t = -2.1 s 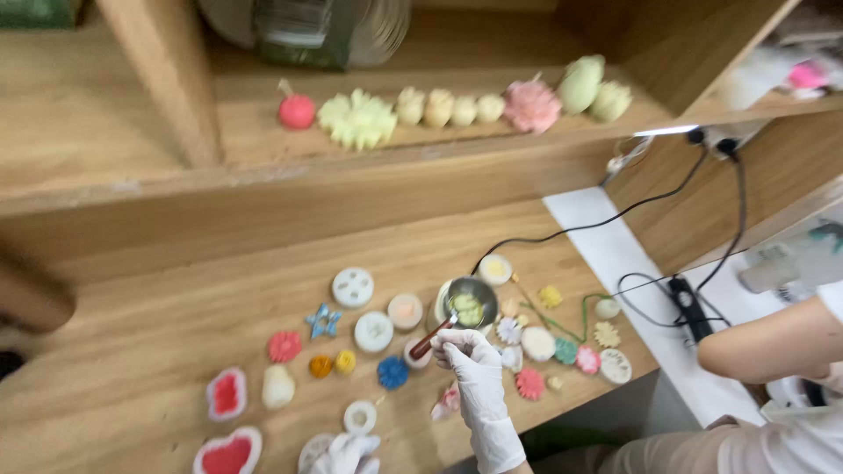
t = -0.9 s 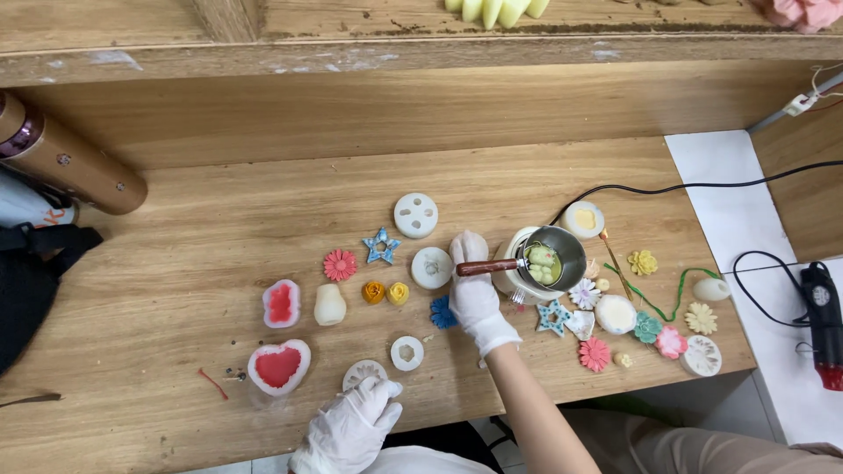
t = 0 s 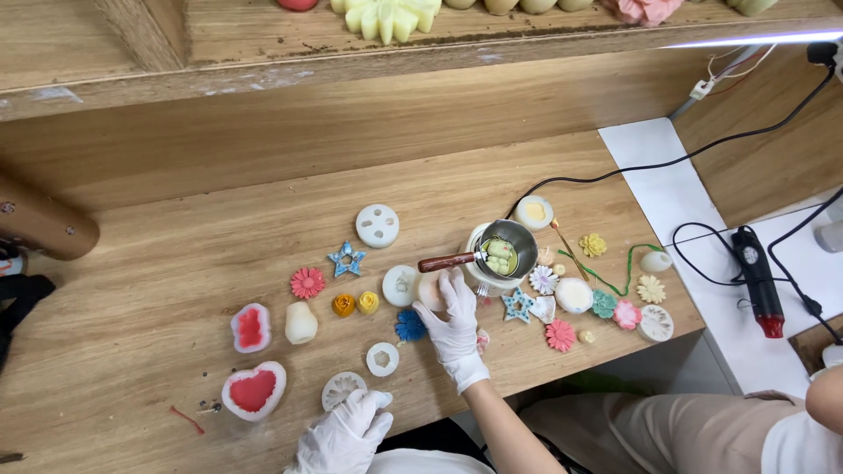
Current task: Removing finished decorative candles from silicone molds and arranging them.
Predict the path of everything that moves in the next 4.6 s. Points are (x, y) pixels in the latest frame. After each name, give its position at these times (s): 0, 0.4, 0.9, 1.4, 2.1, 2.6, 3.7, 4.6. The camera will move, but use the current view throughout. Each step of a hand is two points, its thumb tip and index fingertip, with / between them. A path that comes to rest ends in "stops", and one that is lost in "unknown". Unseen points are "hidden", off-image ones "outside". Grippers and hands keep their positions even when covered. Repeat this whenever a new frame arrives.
round cream silicone carnation mold: (435, 290) (404, 362) (392, 404) (385, 403) (390, 412) (395, 418) (394, 382) (402, 423)
peach carnation candle: (436, 288) (412, 362) (396, 406) (391, 406) (397, 414) (399, 419) (404, 383) (409, 424)
left hand: (386, 422)/(385, 400) (389, 378)/(389, 357) (387, 388)/(389, 368) (389, 385)/(380, 362) (393, 397)/(379, 367) (389, 402)/(389, 372) (414, 401)/(385, 353) (399, 441)/(406, 397)
right hand: (417, 308)/(444, 277) (399, 395)/(411, 355) (401, 391)/(402, 345) (406, 390)/(404, 353) (410, 397)/(397, 368) (420, 395)/(406, 378) (423, 389)/(408, 337) (432, 406)/(406, 377)

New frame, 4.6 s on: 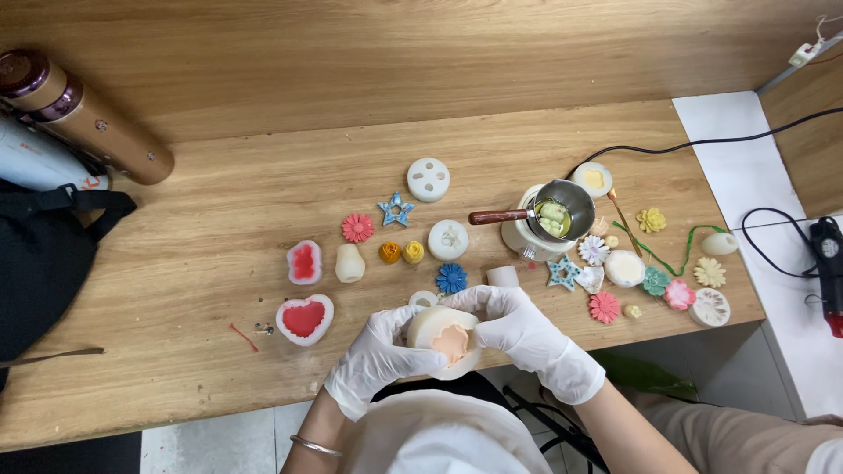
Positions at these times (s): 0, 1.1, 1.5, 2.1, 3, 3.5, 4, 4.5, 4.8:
round cream silicone carnation mold: (444, 342) (452, 357) (455, 348) (458, 312) (463, 310) (462, 334) (468, 333) (471, 329) (464, 330)
peach carnation candle: (450, 345) (453, 361) (458, 351) (457, 314) (471, 317) (458, 336) (465, 335) (470, 329) (461, 333)
left hand: (440, 359)/(447, 324) (437, 392)/(451, 348) (446, 383)/(455, 337) (428, 301)/(438, 286) (458, 304)/(451, 267) (452, 287)/(461, 299) (449, 287)/(464, 293) (451, 288)/(461, 291) (439, 283)/(452, 295)
right hand: (471, 338)/(447, 309) (470, 332)/(457, 325) (471, 317)/(460, 313) (486, 305)/(480, 280) (490, 306)/(483, 274) (489, 325)/(474, 294) (490, 320)/(483, 289) (494, 305)/(488, 289) (493, 302)/(484, 289)

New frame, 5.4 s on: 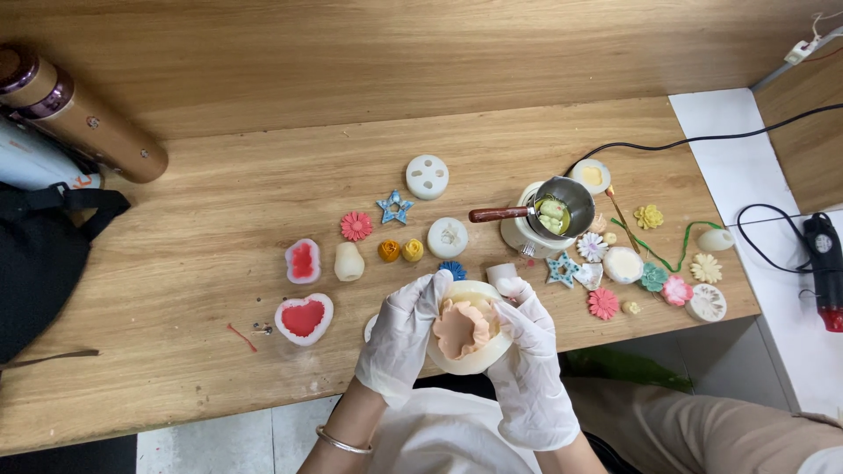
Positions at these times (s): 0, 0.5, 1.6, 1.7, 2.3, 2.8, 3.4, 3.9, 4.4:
round cream silicone carnation mold: (470, 328) (473, 320) (475, 308) (476, 304) (474, 296) (468, 286) (471, 287) (464, 274) (471, 289)
peach carnation candle: (461, 329) (454, 324) (453, 327) (460, 325) (459, 313) (457, 303) (457, 298) (474, 282) (510, 294)
left hand: (444, 281)/(459, 285) (439, 278)/(446, 284) (436, 285)/(455, 291) (443, 292)/(455, 288) (488, 342)/(464, 276) (502, 333)/(454, 265) (510, 328)/(447, 253) (499, 310)/(437, 248) (508, 323)/(472, 275)
right hand: (497, 302)/(500, 284) (501, 307)/(516, 290) (481, 312)/(490, 307) (482, 313)/(493, 307) (491, 305)/(511, 297) (485, 292)/(506, 281) (489, 279)/(508, 273) (502, 278)/(489, 261) (513, 297)/(501, 280)

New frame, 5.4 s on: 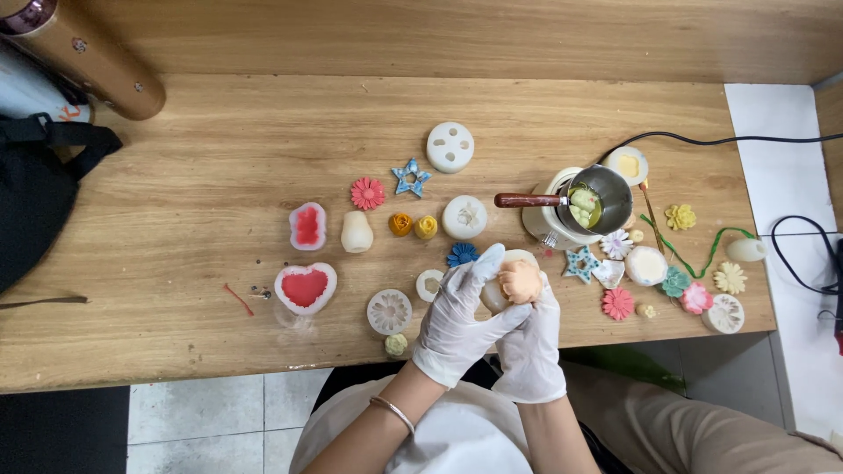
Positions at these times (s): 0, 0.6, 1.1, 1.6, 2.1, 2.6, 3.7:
round cream silicone carnation mold: (508, 280) (509, 289) (490, 312) (482, 325) stops
peach carnation candle: (519, 282) (460, 255) (455, 254) (447, 259) (479, 268) (470, 275) (490, 280)
left hand: (526, 314)/(499, 250) (450, 251)/(470, 254) (434, 245)/(469, 250) (421, 245)/(467, 252) (452, 261)/(484, 264) (470, 268)/(481, 270) (430, 307)/(438, 312)
right hand: (536, 272)/(523, 263) (524, 288)/(541, 292) (501, 315)/(516, 308) (498, 296)/(500, 283) (480, 292)/(496, 247) (528, 284)/(523, 258) (474, 288)/(496, 259)

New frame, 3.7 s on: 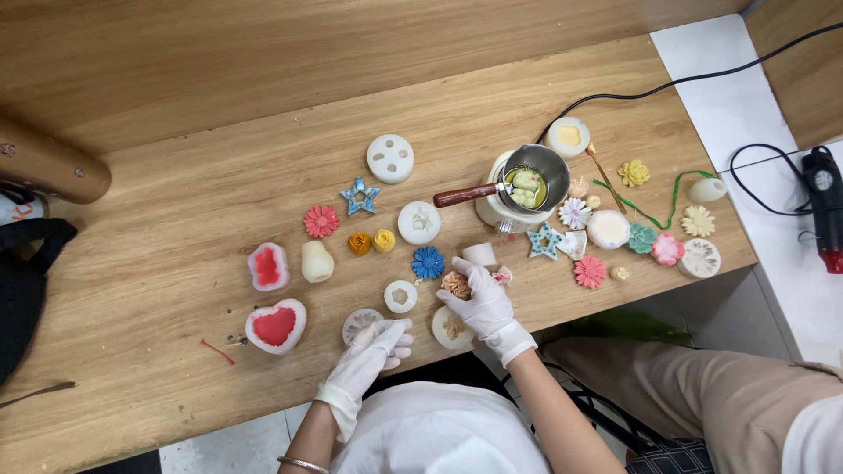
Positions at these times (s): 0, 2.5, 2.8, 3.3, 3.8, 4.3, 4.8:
round cream silicone carnation mold: (452, 328) hidden (357, 294) (324, 298) stops
round white silicone blossom mold: (568, 137) (542, 132) (562, 124) (440, 200) (371, 312) (389, 339) (395, 338)
pale yellow blossom candle: (569, 136) (543, 134) (565, 124) (446, 201) (377, 317) (391, 341) (393, 338)
right hand: (441, 296)/(456, 263) (537, 153)/(565, 114) (546, 150)/(578, 115) (427, 250)/(475, 153) (400, 308)/(408, 260) (421, 317)/(412, 313) (445, 309)/(434, 297)

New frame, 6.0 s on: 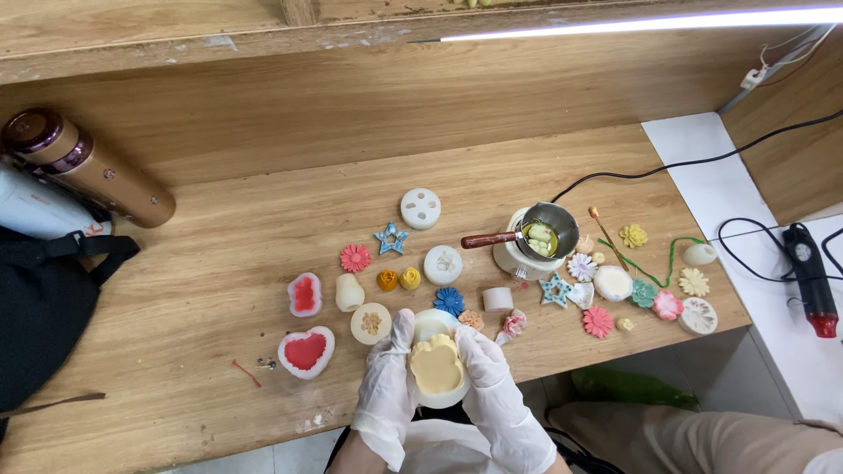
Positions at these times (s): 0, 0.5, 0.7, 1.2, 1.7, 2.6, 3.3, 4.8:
round white silicone blossom mold: (437, 358) (438, 350) (443, 344) (462, 341) (464, 347) (483, 362) (549, 350) (553, 338)
pale yellow blossom candle: (436, 365) (439, 348) (447, 337) (474, 319) (459, 342) (407, 350) (432, 341) (424, 288)
left hand: (399, 317)/(420, 324) (399, 320)/(420, 320) (407, 321)/(430, 318) (434, 326)/(444, 308) (443, 346)/(435, 306) (411, 387)/(422, 307) (449, 370)/(438, 304) (441, 307)/(413, 269)
right hand: (463, 333)/(444, 329) (463, 330)/(443, 323) (469, 325)/(446, 317) (501, 324)/(478, 315) (479, 322)/(472, 313) (498, 342)/(498, 340) (567, 344)/(568, 342) (556, 342)/(571, 340)

